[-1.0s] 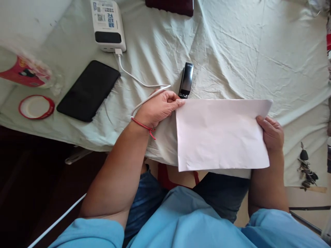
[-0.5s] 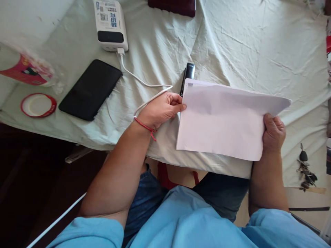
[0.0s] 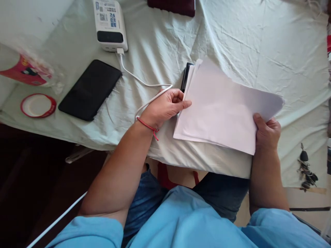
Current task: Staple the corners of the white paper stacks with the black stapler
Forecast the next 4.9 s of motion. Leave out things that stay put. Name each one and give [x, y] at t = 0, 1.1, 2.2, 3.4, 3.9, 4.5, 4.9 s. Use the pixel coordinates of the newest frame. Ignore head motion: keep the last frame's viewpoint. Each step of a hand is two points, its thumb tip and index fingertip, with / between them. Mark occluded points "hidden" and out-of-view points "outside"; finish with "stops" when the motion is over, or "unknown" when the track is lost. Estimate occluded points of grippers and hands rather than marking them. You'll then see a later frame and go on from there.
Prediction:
white paper stack: [223, 110] [233, 102] [239, 97] [241, 110] [237, 110] [233, 116] [232, 117]
left hand: [194, 104]/[184, 105] [194, 112]/[185, 115] [195, 114]/[188, 115] [206, 110]/[196, 110] [196, 106]/[189, 111] [194, 105]/[185, 116] [196, 109]/[187, 116]
right hand: [254, 114]/[255, 113] [265, 112]/[265, 111] [270, 112]/[266, 115] unknown

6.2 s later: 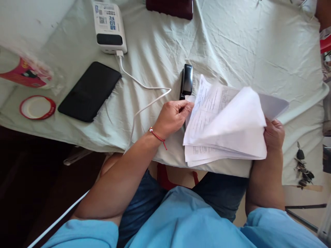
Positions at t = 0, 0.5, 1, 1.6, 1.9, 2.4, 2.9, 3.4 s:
white paper stack: [229, 124] [228, 126] [224, 123] [224, 124] [224, 125] [222, 124] stops
left hand: [196, 105]/[188, 117] [194, 110]/[189, 114] [191, 112]/[185, 114] [191, 104]/[186, 113] [193, 107]/[189, 112] [198, 106]/[182, 113] [203, 102]/[180, 111] [191, 110]/[185, 112]
right hand: [259, 116]/[259, 117] [257, 116]/[257, 115] [255, 115]/[253, 115] [254, 115]/[253, 115] [255, 115]/[253, 114] [253, 116]/[252, 117] stops

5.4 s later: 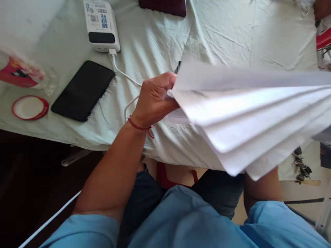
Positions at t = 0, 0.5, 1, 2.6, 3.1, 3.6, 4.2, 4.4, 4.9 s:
white paper stack: [246, 110] [234, 128] [238, 110] [225, 105] [221, 131] [221, 114] [212, 130] [213, 139] [215, 134]
left hand: [196, 102]/[190, 92] [195, 111]/[193, 106] [189, 103]/[184, 104] [185, 88]/[174, 103] [194, 104]/[189, 108] unknown

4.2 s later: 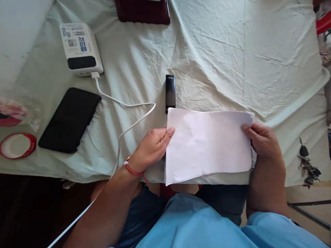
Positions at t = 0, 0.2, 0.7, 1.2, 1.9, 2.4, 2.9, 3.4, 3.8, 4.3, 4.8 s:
white paper stack: [209, 143] [210, 152] [212, 147] [209, 137] [212, 133] [211, 133] [211, 133] [215, 134] [217, 139] stops
left hand: [177, 129]/[167, 145] [176, 128]/[172, 133] [168, 117]/[165, 128] [166, 110]/[162, 118] [169, 110]/[168, 109] [176, 104]/[175, 94] [173, 105]/[177, 95] [176, 113]/[180, 94] [175, 119]/[171, 119] [174, 123]/[171, 131] [176, 123]/[173, 128]
right hand: [242, 127]/[238, 127] [240, 130]/[239, 134] [242, 122]/[240, 126] [241, 113]/[242, 122] [246, 112]/[245, 120] [244, 111]/[244, 120] [246, 112]/[244, 118] [248, 114]/[245, 114] [254, 114]/[252, 114] [252, 113]/[250, 115] [251, 113]/[250, 114]

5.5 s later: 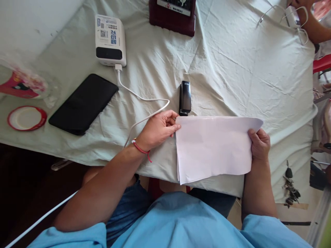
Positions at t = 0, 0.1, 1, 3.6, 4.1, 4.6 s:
white paper stack: [216, 147] [216, 145] [217, 142] [211, 144] [211, 152] [211, 165]
left hand: [183, 127]/[180, 123] [183, 127]/[180, 120] [178, 119]/[180, 121] [215, 155]/[195, 121] [182, 129]/[194, 108] [187, 142]/[215, 125]
right hand: [249, 130]/[248, 130] [250, 129]/[249, 129] [250, 129]/[249, 128] [236, 132]/[237, 134] [235, 137]/[238, 137] unknown

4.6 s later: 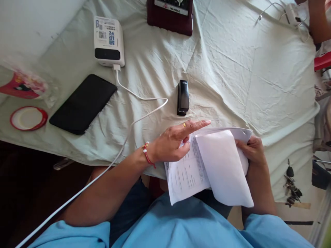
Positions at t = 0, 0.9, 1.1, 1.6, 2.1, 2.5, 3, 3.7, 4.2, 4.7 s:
white paper stack: [209, 163] [212, 163] [211, 162] [214, 158] [214, 158] [214, 156] [215, 154] stops
left hand: [185, 141]/[213, 123] [177, 148]/[201, 142] [189, 155]/[194, 154] [180, 144]/[179, 134] [175, 149]/[174, 144] [177, 142]/[167, 147] [175, 138]/[174, 136] [178, 139]/[174, 138] [178, 133]/[171, 142] [177, 136]/[174, 141]

